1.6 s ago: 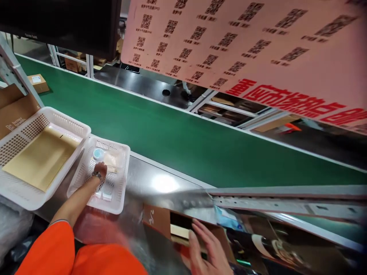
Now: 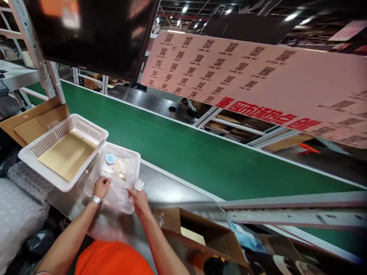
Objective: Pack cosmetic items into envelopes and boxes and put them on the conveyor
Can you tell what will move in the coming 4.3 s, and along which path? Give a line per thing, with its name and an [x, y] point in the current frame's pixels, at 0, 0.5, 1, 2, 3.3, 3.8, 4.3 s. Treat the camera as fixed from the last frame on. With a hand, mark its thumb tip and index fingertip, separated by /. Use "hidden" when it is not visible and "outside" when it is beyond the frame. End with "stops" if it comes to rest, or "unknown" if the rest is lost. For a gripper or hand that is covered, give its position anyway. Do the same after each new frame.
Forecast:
small white cosmetic bottle: [138, 186] [143, 189] [154, 196] [151, 216] [163, 230] [171, 228] [179, 225]
clear bubble wrap pouch: [117, 191] [126, 198] [130, 198] [151, 213] [160, 223] [169, 222] [179, 222]
left hand: [110, 178]/[109, 184] [124, 196]/[123, 200] [128, 195]/[129, 198] [160, 237]/[161, 240] [178, 259]/[176, 261] unknown
right hand: [127, 187]/[131, 188] [132, 193]/[137, 193] [146, 202]/[150, 201] [161, 229]/[157, 222] [172, 230]/[159, 218] unknown

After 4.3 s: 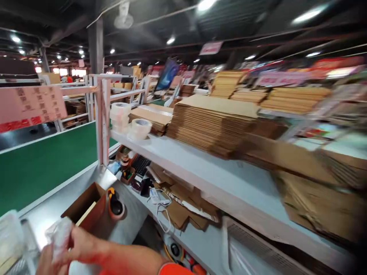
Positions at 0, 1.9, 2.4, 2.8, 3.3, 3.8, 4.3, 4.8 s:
small white cosmetic bottle: [60, 237] hidden [85, 207] stops
clear bubble wrap pouch: [58, 235] hidden [85, 207] stops
clear bubble wrap pouch: hidden hidden [5, 272] [32, 265] [33, 264] [36, 255] [27, 269] outside
right hand: [52, 263]/[61, 248] [85, 202]/[87, 203] outside/[9, 269] [24, 255]/[36, 255] [28, 247]/[40, 251] [39, 235]/[45, 239] [39, 254]/[35, 262] [49, 274]/[42, 274]

